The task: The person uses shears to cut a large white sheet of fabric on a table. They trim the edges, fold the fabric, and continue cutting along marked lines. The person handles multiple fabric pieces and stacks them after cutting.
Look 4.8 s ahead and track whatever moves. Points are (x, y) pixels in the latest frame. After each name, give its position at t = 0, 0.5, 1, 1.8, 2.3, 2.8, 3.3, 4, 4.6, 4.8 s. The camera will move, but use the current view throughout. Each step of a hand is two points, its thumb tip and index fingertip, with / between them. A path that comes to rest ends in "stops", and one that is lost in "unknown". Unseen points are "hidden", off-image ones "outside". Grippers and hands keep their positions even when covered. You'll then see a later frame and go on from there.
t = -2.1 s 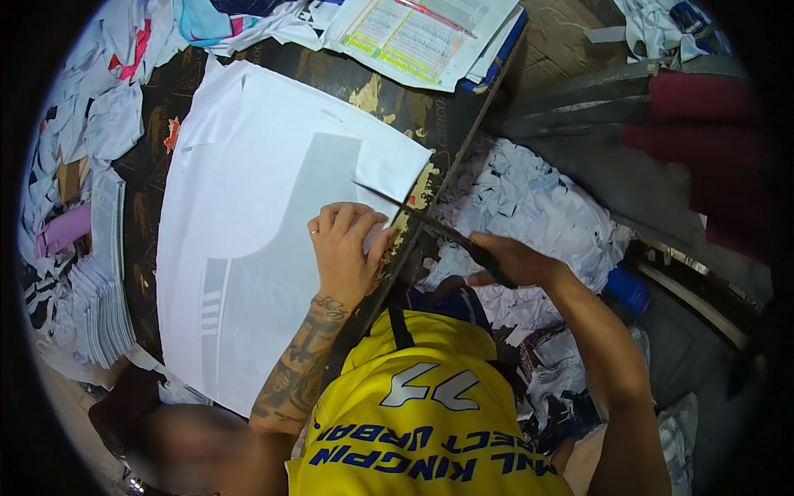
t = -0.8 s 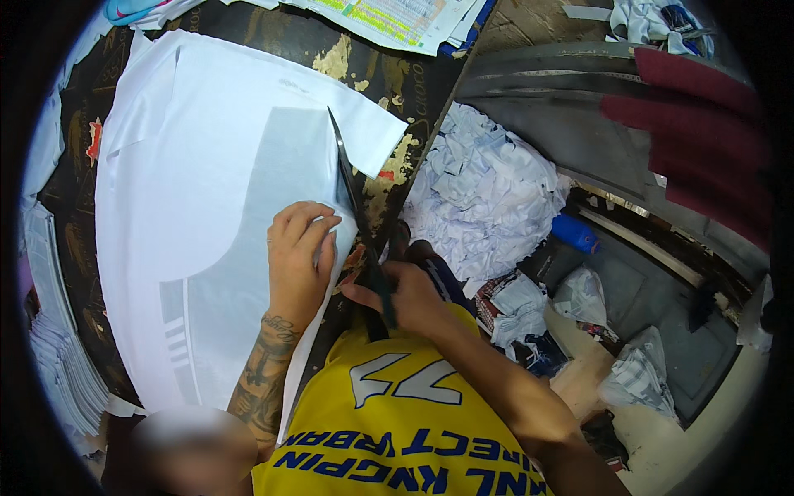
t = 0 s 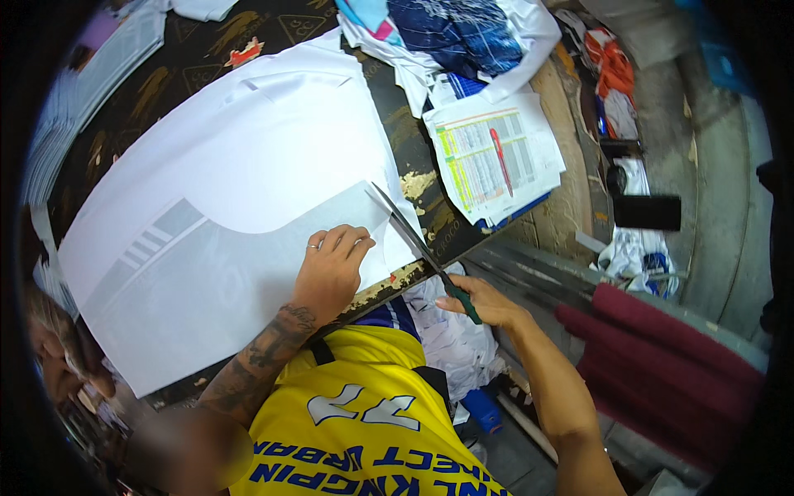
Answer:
large green-handled shears: (429, 257) (420, 254) (443, 236) (417, 159) (395, 169) (397, 167) (390, 170) (362, 217) (308, 252) (289, 250)
white fabric panel with grey striped print: (217, 260) (217, 260) (217, 260) (217, 260) (217, 260) (217, 260) (217, 260) (212, 278) stops
left hand: (351, 263)/(370, 242) (351, 270)/(368, 245) (375, 261)/(380, 233) (405, 249)/(390, 223) (407, 248)/(391, 222) (413, 250)/(393, 221) (412, 248)/(394, 221) (347, 302)/(339, 277) (315, 336)/(318, 314) (316, 335)/(321, 313)
right hand: (434, 306)/(445, 302) (425, 302)/(446, 298) (462, 283)/(491, 284) (471, 174)/(475, 144) (446, 187)/(456, 149) (450, 183)/(461, 150) (442, 193)/(453, 156) (401, 257)/(420, 221) (311, 312)/(356, 290) (289, 313)/(325, 296)

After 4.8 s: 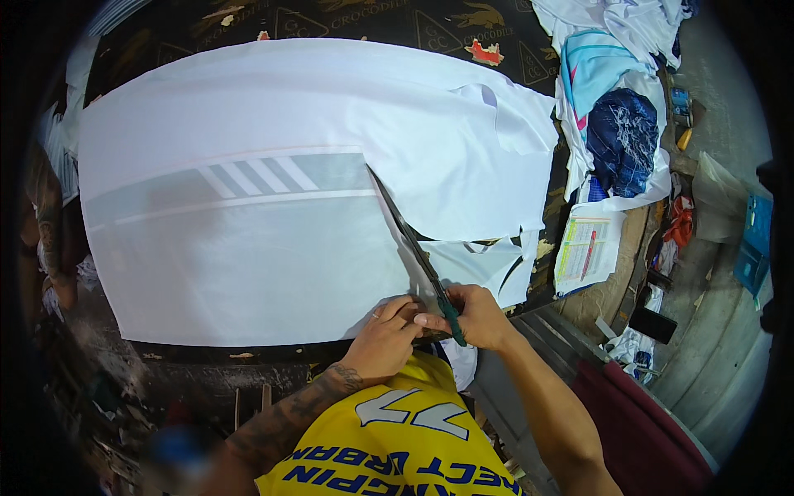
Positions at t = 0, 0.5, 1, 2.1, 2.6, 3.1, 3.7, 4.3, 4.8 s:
large green-handled shears: (422, 257) (416, 238) (422, 142) (285, 141) (229, 143) (174, 152) (204, 141) (450, 369) (435, 343)
large white fabric offcut: hidden hidden hidden hidden hidden hidden (198, 114) (581, 408) hidden
left hand: (408, 342)/(421, 324) (408, 334)/(420, 315) (376, 235)/(366, 198) (398, 232)/(384, 194) (401, 235)/(386, 196) (408, 234)/(403, 198) (172, 188)/(139, 171) (514, 416)/(541, 397) (487, 238)/(498, 227)
right hand: (411, 320)/(435, 309) (413, 298)/(431, 306) (472, 184)/(483, 152) (318, 185)/(367, 145) (257, 188)/(294, 142) (189, 194)/(222, 143) (221, 204)/(280, 181) (444, 376)/(447, 381) (409, 367)/(408, 382)

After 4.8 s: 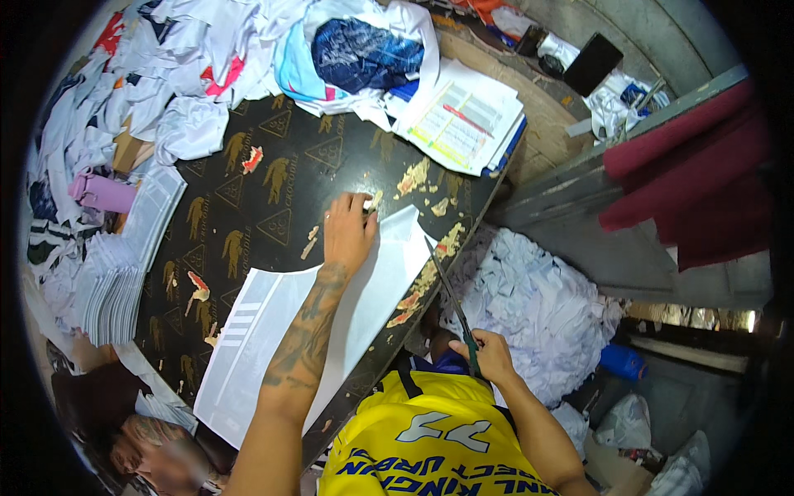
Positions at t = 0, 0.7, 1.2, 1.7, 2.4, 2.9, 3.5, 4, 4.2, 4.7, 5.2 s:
large green-handled shears: (457, 310) (464, 333) (434, 367) (411, 333) (403, 317) (401, 295) (459, 227) (370, 172) (364, 179) (397, 192) (448, 209)
white fabric panel with grey striped print: (292, 335) (336, 306) (311, 321) (312, 327) (312, 327) (312, 327) (312, 327) (301, 339) (300, 345) (273, 354) (285, 349)
left hand: (378, 218)/(374, 205) (284, 337)/(318, 293) (383, 307)/(379, 303) (362, 308)/(356, 287) (360, 314)/(353, 292) (359, 318)/(355, 295) (394, 284)/(386, 271) (346, 349)/(311, 352) (283, 423)/(261, 445) (256, 370)/(226, 372) (417, 271)/(408, 266)
right hand: (451, 345)/(473, 355) (448, 366)/(459, 381) (424, 402)/(435, 403) (391, 369)/(403, 373) (375, 352)/(387, 359) (370, 320)/(385, 342) (448, 265)/(464, 278) (394, 196)/(398, 189) (405, 190)/(397, 174) (416, 217)/(428, 208) (479, 231)/(499, 217)

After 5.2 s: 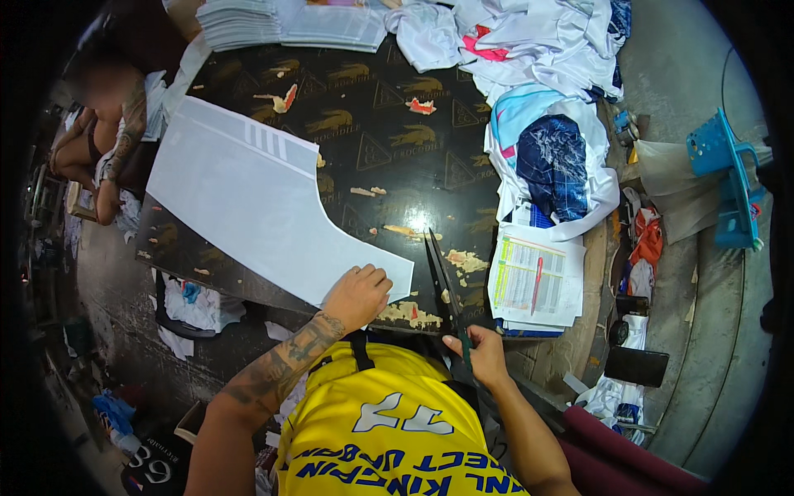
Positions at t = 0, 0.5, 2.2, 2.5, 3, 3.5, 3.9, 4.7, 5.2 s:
large green-handled shears: (452, 304) (468, 331) (355, 285) (349, 272) (422, 273) (407, 267) (335, 260) (293, 208) (287, 172)
white fabric panel with grey striped print: (261, 205) (256, 211) (266, 227) (265, 223) (264, 215) (256, 209) (240, 196) stops
left hand: (384, 300)/(385, 290) (288, 260)/(287, 259) (351, 334)/(356, 318) (353, 331)/(357, 311) (374, 308)/(376, 276) (286, 251)/(279, 236) (316, 259)/(315, 254) (297, 265)/(306, 255) (290, 272)/(302, 261)
right hand: (445, 340)/(464, 352) (465, 366)/(480, 368) (371, 352)/(400, 361) (371, 336)/(394, 344) (458, 308)/(476, 301) (437, 309)/(456, 313) (365, 326)/(390, 332) (314, 295)/(335, 308) (292, 264)/(316, 287)

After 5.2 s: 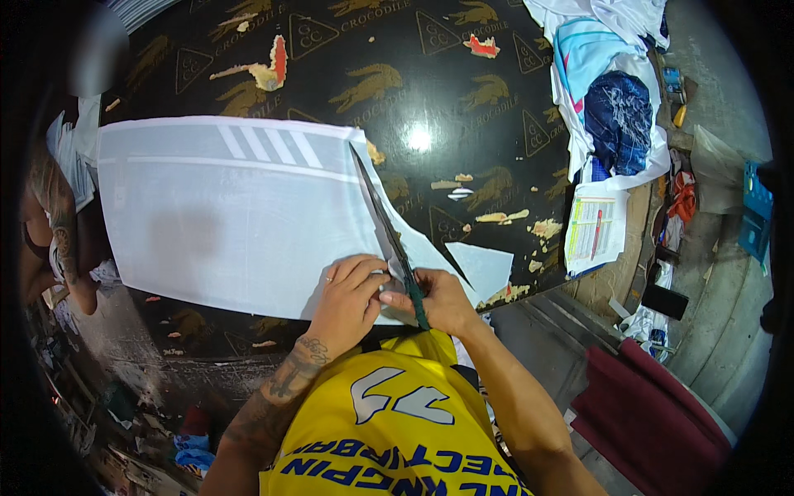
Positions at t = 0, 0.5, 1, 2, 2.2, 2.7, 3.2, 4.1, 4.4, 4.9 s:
large green-handled shears: (393, 241) (410, 231) (572, 245) (589, 224) stops
white fabric panel with grey striped print: (248, 217) (251, 214) (275, 224) (275, 224) (275, 224) (289, 241) (322, 281) (199, 348) (199, 348) (260, 306)
small white fabric piece: (481, 269) (481, 269) (481, 269) (513, 288) (507, 287) (496, 272) (535, 253) (282, 278) (243, 248) (241, 250)
left hand: (376, 300)/(384, 282) (371, 279)/(379, 261) (519, 349)/(526, 337) (490, 274)/(489, 269) (486, 275)/(486, 268) (411, 270)/(395, 261) (478, 278)/(470, 256) (277, 302)/(274, 285) (258, 281)/(241, 279) (438, 310)/(427, 301)
right hand: (382, 298)/(404, 299) (398, 269)/(423, 283) (544, 278)/(552, 282) (557, 268)/(565, 260) (535, 267)/(541, 264) (520, 248)/(527, 241) (558, 252)/(556, 249) (281, 235)/(279, 222) (268, 187)/(266, 156) (492, 252)/(496, 237)

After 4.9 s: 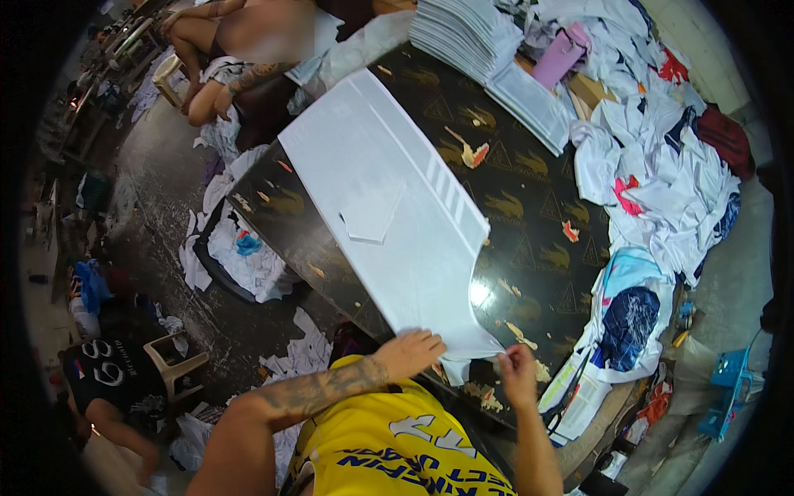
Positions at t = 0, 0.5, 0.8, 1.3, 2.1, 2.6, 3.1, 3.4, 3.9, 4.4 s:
white fabric panel with grey striped print: (397, 223) (329, 176) (358, 183) (371, 217) (365, 222) (356, 169) (385, 152) (508, 103) (502, 20) (475, 7)
left hand: (437, 365)/(437, 352) (311, 196)/(304, 193) (349, 302)/(338, 287) (336, 206)/(323, 192) (329, 315)/(320, 298) (313, 172)/(297, 170) (334, 170)/(327, 167) (459, 102)/(457, 98) (445, 24)/(440, 18) outside
right hand: (500, 353)/(509, 345) (357, 111)/(373, 116) (471, 259)/(480, 271) (468, 291)/(473, 299) (462, 280)/(467, 282) (437, 180)/(450, 184) (435, 194)/(444, 196) (550, 162)/(556, 165) (556, 70)/(564, 73) (516, 47)/(524, 56)

